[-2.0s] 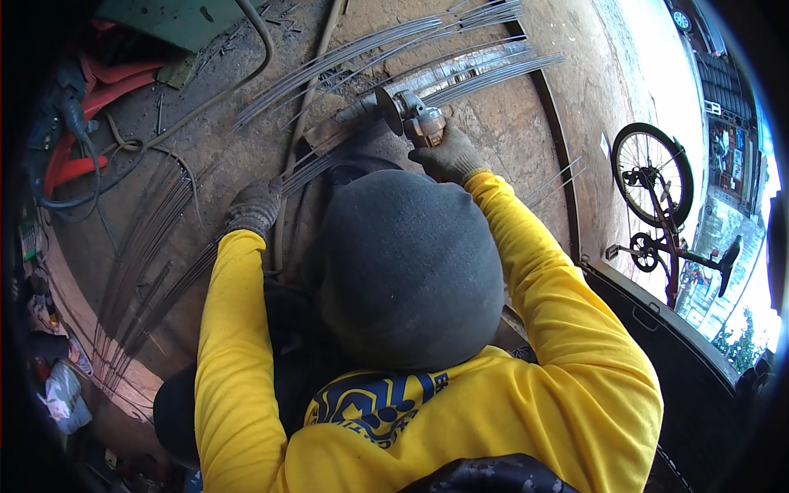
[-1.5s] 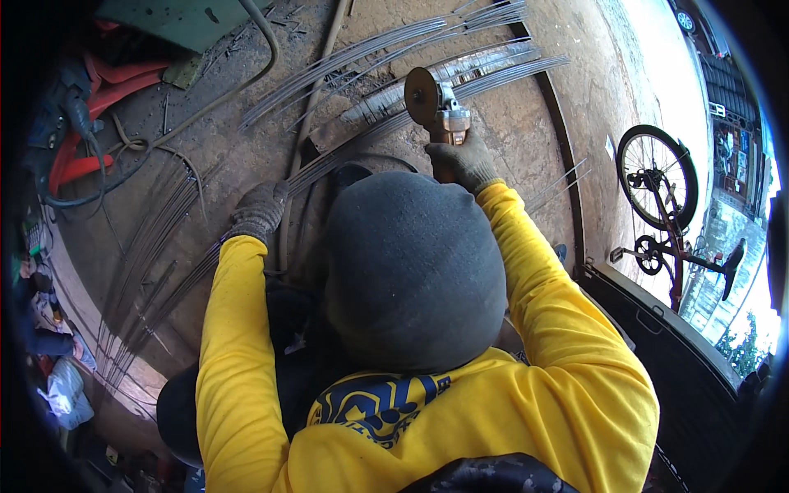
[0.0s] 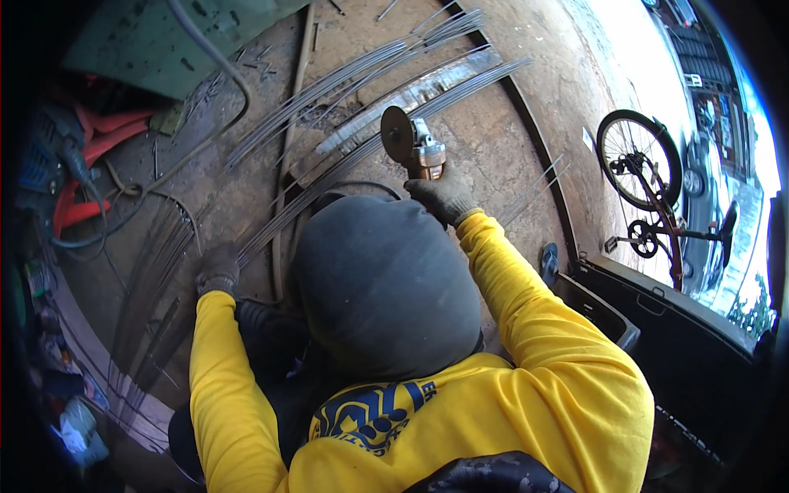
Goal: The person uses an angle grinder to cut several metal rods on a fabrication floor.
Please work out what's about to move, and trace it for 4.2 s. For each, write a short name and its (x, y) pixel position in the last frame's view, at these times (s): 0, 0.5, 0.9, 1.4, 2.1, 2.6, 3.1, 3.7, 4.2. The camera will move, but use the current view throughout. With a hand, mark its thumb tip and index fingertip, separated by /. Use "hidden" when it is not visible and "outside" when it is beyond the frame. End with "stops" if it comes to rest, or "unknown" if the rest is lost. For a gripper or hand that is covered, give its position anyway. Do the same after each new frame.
angle grinder: (422, 150) (424, 159) (425, 161) (422, 164) (418, 165) (414, 166) (415, 166) (415, 160) (405, 153)
left hand: (235, 242)/(231, 245) (270, 215)/(261, 203) (256, 221)/(251, 218) (245, 231)/(236, 230) (262, 218)/(252, 223) stops

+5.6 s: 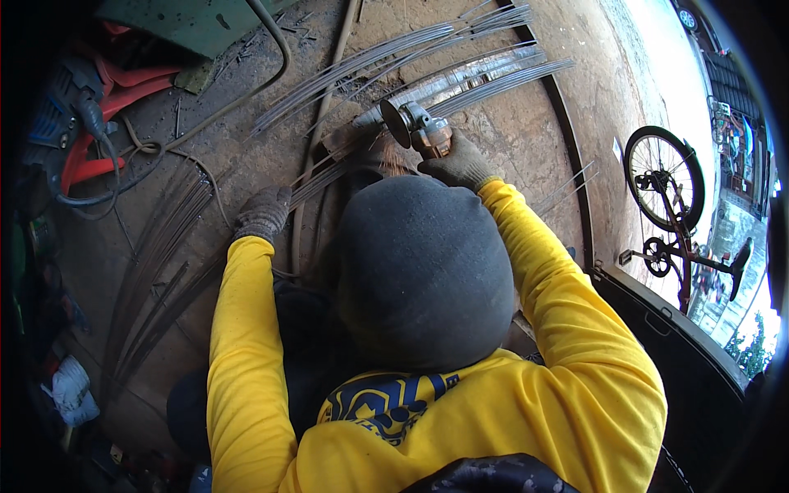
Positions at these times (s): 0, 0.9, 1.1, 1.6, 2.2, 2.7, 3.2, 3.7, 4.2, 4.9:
angle grinder: (427, 131) (449, 134) (445, 132) (441, 131) (439, 129) (441, 132) (440, 131) (439, 128) stops
left hand: (286, 186)/(275, 193) (298, 174)/(288, 183) stops
right hand: (424, 167)/(448, 137) (440, 167)/(458, 145) (437, 166)/(456, 142) (435, 164)/(454, 139) (434, 162)/(462, 133) (435, 167)/(461, 135) (435, 166)/(461, 135) (434, 163)/(459, 132) stops

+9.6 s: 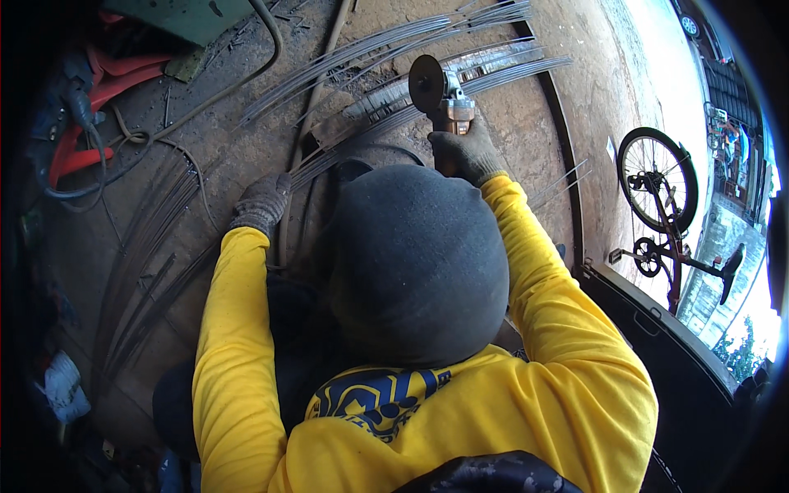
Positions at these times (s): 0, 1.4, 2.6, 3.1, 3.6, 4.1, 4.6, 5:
angle grinder: (451, 106) (458, 123) (463, 111) (460, 127) (451, 139) stops
bundle of long thin metal rods: (308, 169) (313, 166) (282, 193) (306, 172) (292, 179) (305, 169) (293, 175) (296, 175)
left hand: (286, 173)/(277, 179) (300, 154)/(286, 163) (262, 195)/(262, 193) (280, 179)/(276, 180) (252, 199)/(249, 194) (284, 174)/(278, 169) (266, 189)/(264, 180) (269, 173)/(260, 173)
right hand: (431, 137)/(456, 121) (438, 156)/(463, 136) (446, 158)/(465, 138) (438, 162)/(460, 145) (432, 170)/(453, 150) (436, 171)/(458, 151) stops

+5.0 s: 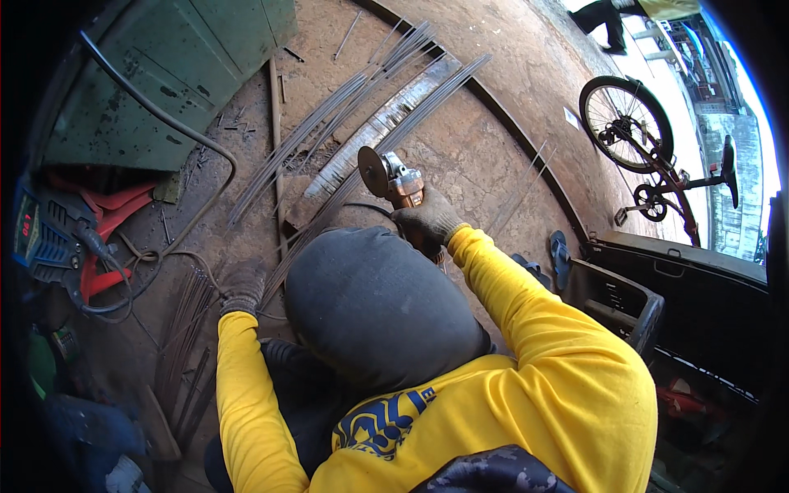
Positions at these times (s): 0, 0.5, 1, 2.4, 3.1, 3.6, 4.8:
angle grinder: (402, 185) (421, 159) (401, 181) (401, 185) (399, 189) (398, 189) (373, 180)
left hand: (264, 264)/(258, 265) (280, 247)/(276, 256) (272, 261)/(269, 271) (273, 262)/(266, 271) (276, 260)/(268, 270) stops
right hand: (395, 216)/(413, 187) (416, 202)/(431, 177) (396, 216)/(413, 192) (396, 219)/(414, 190) (393, 223)/(412, 194) (393, 223)/(414, 194) (380, 210)/(392, 176)

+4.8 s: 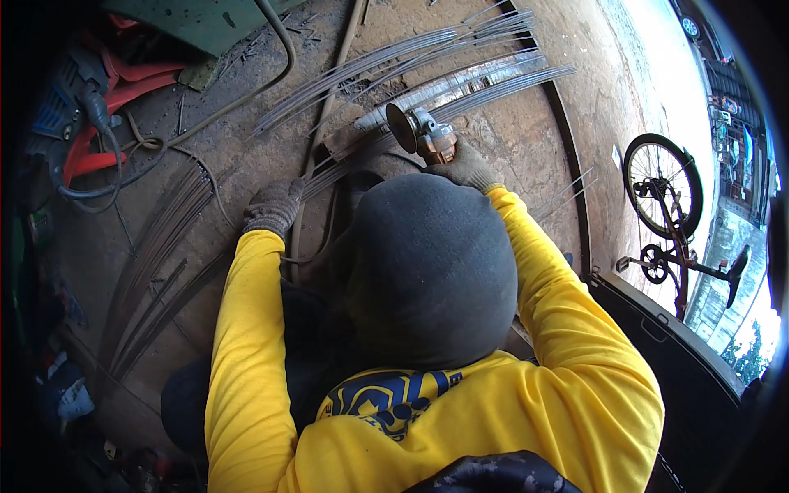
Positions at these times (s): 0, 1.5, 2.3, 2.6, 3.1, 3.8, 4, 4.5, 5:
angle grinder: (432, 137) (448, 132) (441, 133) stops

